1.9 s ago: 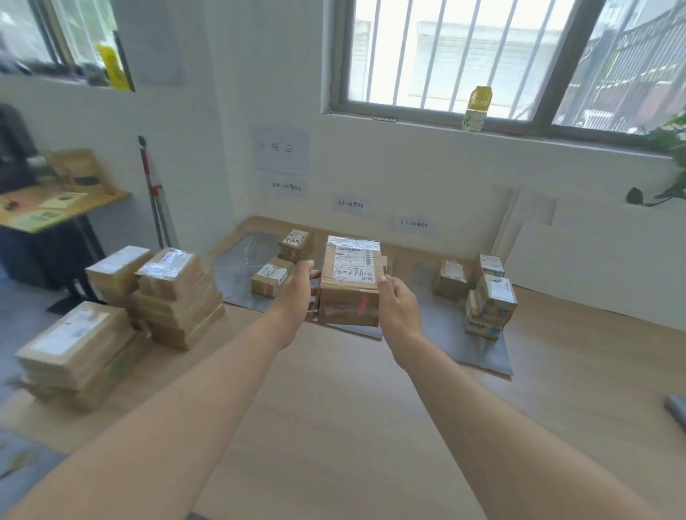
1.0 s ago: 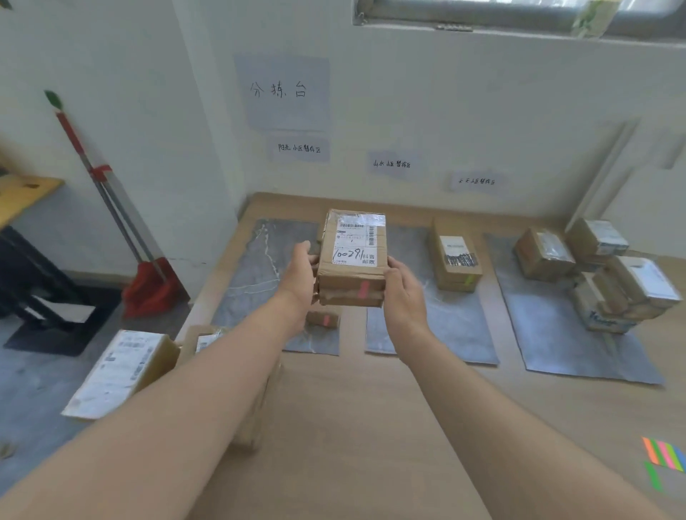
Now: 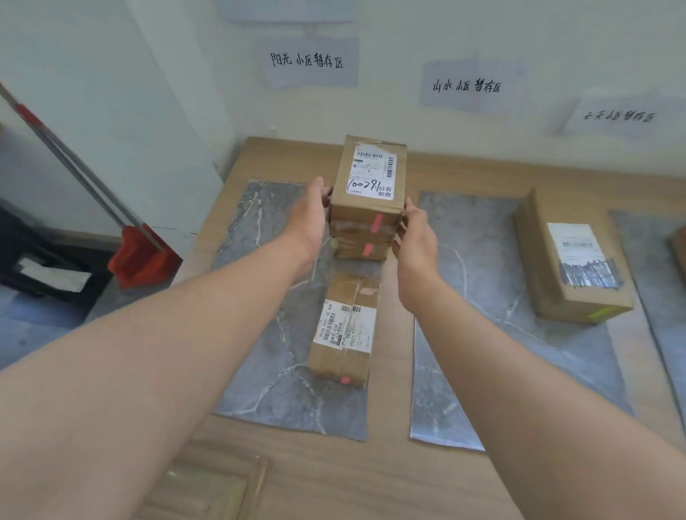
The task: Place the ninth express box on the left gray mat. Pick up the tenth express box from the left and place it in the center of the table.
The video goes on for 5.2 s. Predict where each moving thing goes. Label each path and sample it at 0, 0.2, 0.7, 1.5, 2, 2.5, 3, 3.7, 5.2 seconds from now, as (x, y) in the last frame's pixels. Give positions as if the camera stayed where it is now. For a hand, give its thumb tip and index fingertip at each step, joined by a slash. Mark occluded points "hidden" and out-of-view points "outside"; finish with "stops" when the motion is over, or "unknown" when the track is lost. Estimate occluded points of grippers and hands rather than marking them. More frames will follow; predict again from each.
left hand: (320, 184)/(351, 197) (324, 190)/(348, 201) (302, 197)/(316, 206) unknown
right hand: (409, 210)/(400, 196) (408, 216)/(406, 203) (434, 238)/(424, 214) unknown

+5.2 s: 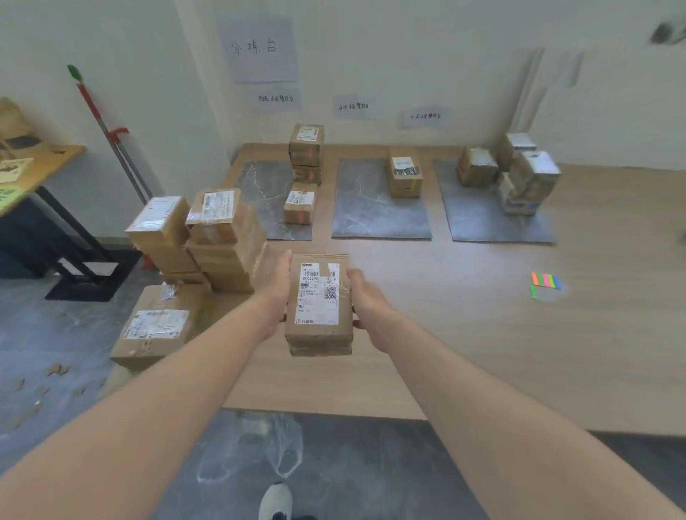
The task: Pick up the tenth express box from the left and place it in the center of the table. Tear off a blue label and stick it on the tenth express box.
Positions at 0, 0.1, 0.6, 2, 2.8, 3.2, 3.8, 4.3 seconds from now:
cardboard box with QR code shipping label: (319, 303) (341, 302) (388, 297) (392, 292) stops
left hand: (291, 249)/(308, 269) (318, 251)/(334, 269) (370, 245)/(382, 257) (419, 231)/(419, 244) (519, 261)/(517, 274) (571, 265)/(564, 280) (572, 292)/(560, 283) (574, 298)/(556, 294)
right hand: (350, 268)/(328, 288) (376, 268)/(354, 288) (422, 265)/(403, 280) (463, 261)/(454, 278) (548, 283)/(536, 286) (580, 286)/(566, 288) (554, 288)/(552, 279) (555, 285)/(554, 280)

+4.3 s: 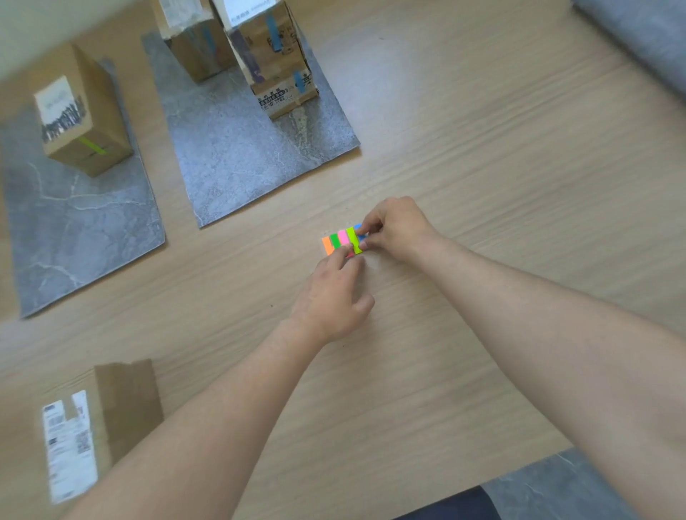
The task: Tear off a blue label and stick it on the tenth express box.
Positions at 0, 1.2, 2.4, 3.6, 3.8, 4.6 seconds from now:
blue sticky label: (360, 232) (360, 212) (176, 396) outside outside outside
left hand: (368, 295)/(359, 272) (344, 230)/(346, 238) (169, 380)/(167, 388) outside/(109, 518) (109, 517)/(115, 511) (104, 515)/outside
right hand: (361, 246)/(360, 233) (373, 227)/(372, 221) (231, 359)/(217, 351) outside/(105, 504) (112, 518)/(112, 505) (109, 506)/(118, 501)

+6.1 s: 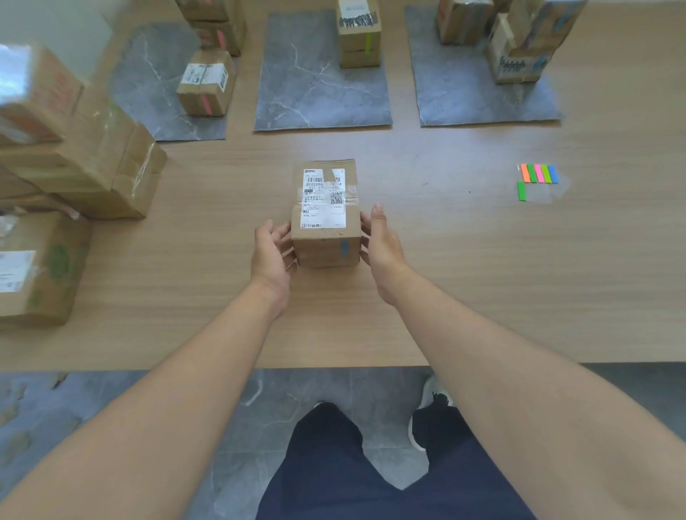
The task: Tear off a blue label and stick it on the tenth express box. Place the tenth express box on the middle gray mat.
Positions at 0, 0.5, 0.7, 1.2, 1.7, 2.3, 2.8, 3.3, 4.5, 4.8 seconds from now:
cardboard box with QR code shipping label: (326, 212) (330, 115) outside outside outside outside (489, 4) (473, 49) stops
blue sticky label: (345, 248) (350, 144) outside hidden outside outside (523, 11) (500, 55) (509, 37) hidden
left hand: (272, 223)/(301, 220) (226, 91)/(279, 101) outside unknown
right hand: (371, 204)/(341, 219) (401, 75)/(353, 107) outside unknown

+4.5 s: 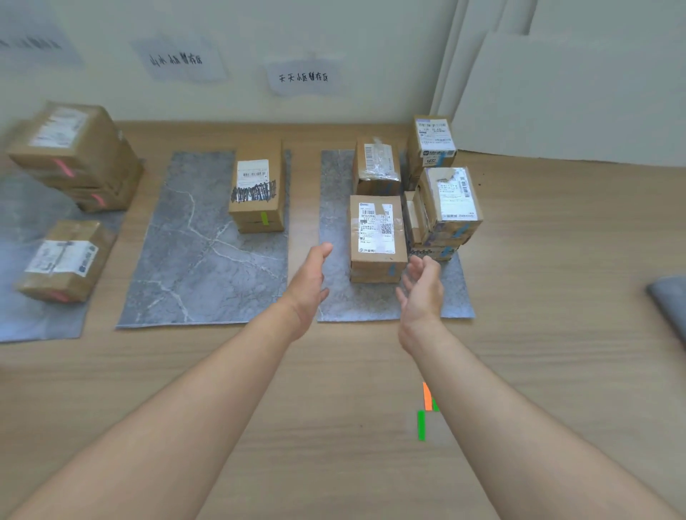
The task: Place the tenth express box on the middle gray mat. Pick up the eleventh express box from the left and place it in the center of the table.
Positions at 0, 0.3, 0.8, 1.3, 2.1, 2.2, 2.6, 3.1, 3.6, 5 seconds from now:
left hand: (329, 243)/(327, 242) (296, 252)/(302, 242) unknown
right hand: (420, 260)/(408, 258) (414, 273)/(394, 263) (596, 489)/(467, 381) unknown

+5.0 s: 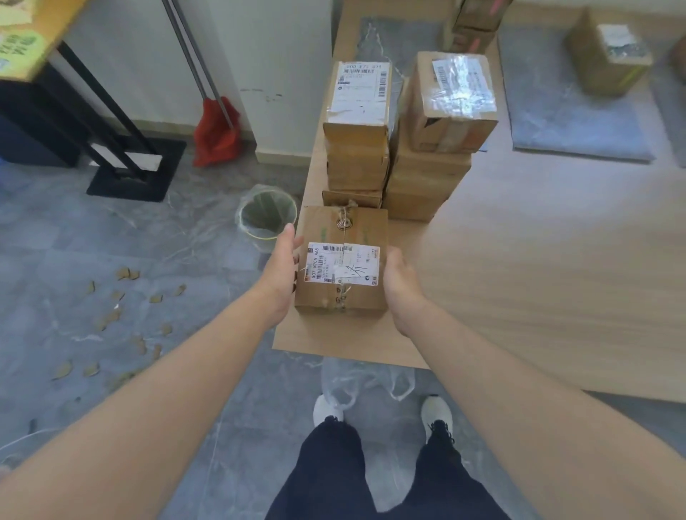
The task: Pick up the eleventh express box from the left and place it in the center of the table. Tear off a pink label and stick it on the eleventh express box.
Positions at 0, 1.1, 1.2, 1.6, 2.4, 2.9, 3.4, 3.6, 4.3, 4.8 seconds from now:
wide cardboard box with green print and crumpled tape: (342, 261) (527, 283) (559, 283) (631, 275) (653, 242) (678, 235) outside stops
left hand: (291, 225)/(309, 238) (542, 248)/(541, 279) (584, 251)/(581, 278) (665, 234)/(667, 260) (682, 198)/(685, 219) outside outside outside outside outside
right hand: (392, 251)/(374, 262) (651, 298)/(622, 308) outside/(659, 308) outside outside outside outside outside outside outside

